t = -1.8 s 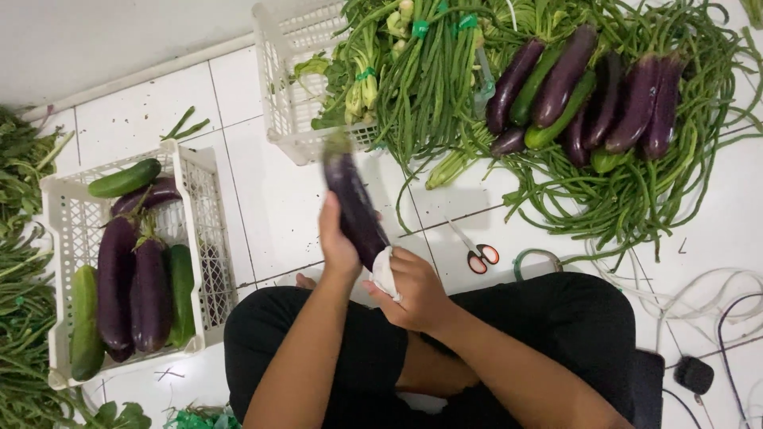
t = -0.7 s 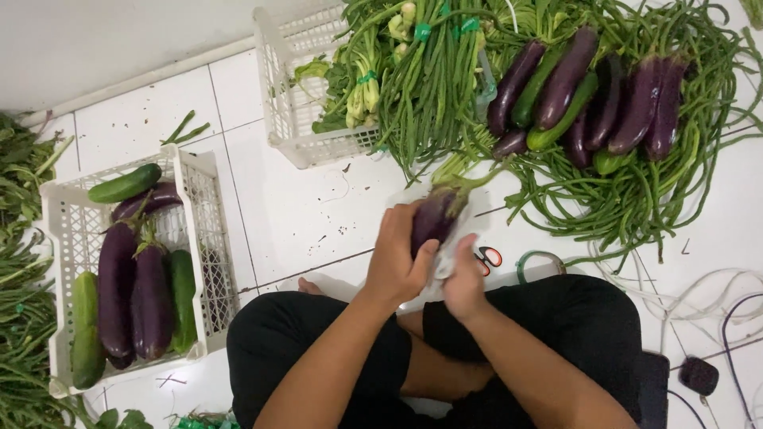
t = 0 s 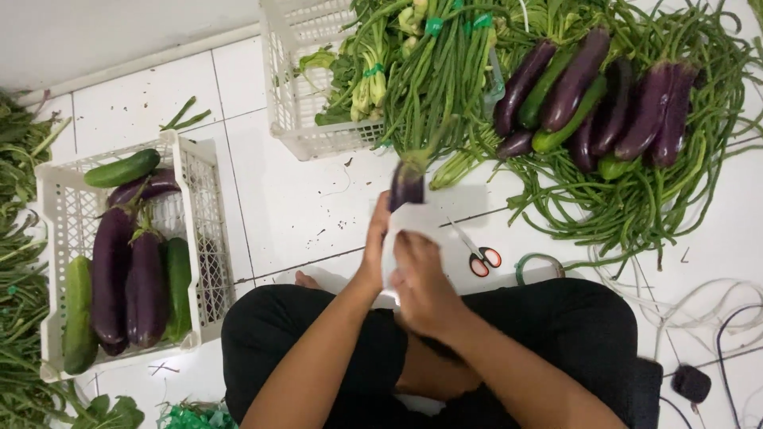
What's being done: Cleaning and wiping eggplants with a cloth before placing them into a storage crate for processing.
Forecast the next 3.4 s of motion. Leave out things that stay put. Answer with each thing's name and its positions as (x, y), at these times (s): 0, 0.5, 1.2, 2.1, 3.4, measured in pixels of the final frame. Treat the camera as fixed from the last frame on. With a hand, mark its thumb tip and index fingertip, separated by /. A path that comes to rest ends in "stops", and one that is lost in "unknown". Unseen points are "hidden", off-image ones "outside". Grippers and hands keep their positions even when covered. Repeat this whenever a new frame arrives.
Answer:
purple eggplant with green stem: (407, 209) (429, 250) (439, 265) (373, 205) (390, 222)
white wiping cloth: (408, 232) (483, 202) (473, 211) (420, 279) (396, 267)
left hand: (387, 211)/(413, 194) (405, 221)/(434, 197) (421, 225)/(451, 220) (401, 220)/(364, 181) (436, 236)/(414, 202)
right hand: (393, 273)/(386, 232) (461, 241)/(475, 178) (448, 223)/(450, 186) (422, 261)/(413, 232) (414, 262)/(424, 217)

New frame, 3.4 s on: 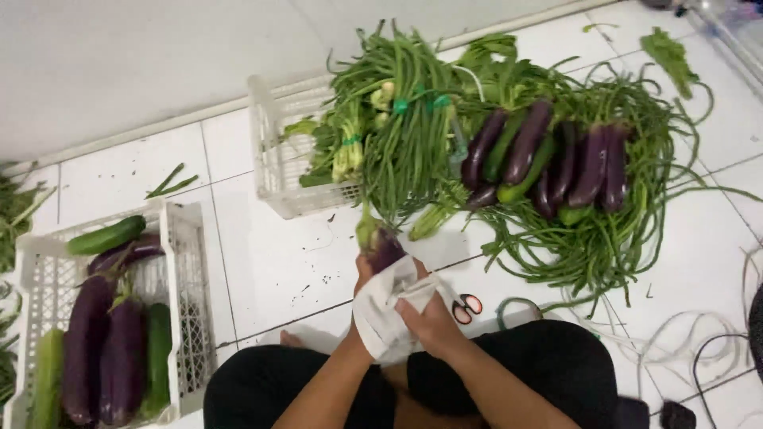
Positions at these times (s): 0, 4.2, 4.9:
purple eggplant with green stem: (387, 265) (415, 279) (470, 284)
white wiping cloth: (393, 307) (404, 307) (472, 322)
left hand: (431, 278)/(411, 246) (398, 377)/(378, 401) (447, 293)/(459, 274)
right hand: (410, 303)/(420, 260) (411, 306)/(417, 279) (505, 286)/(491, 261)

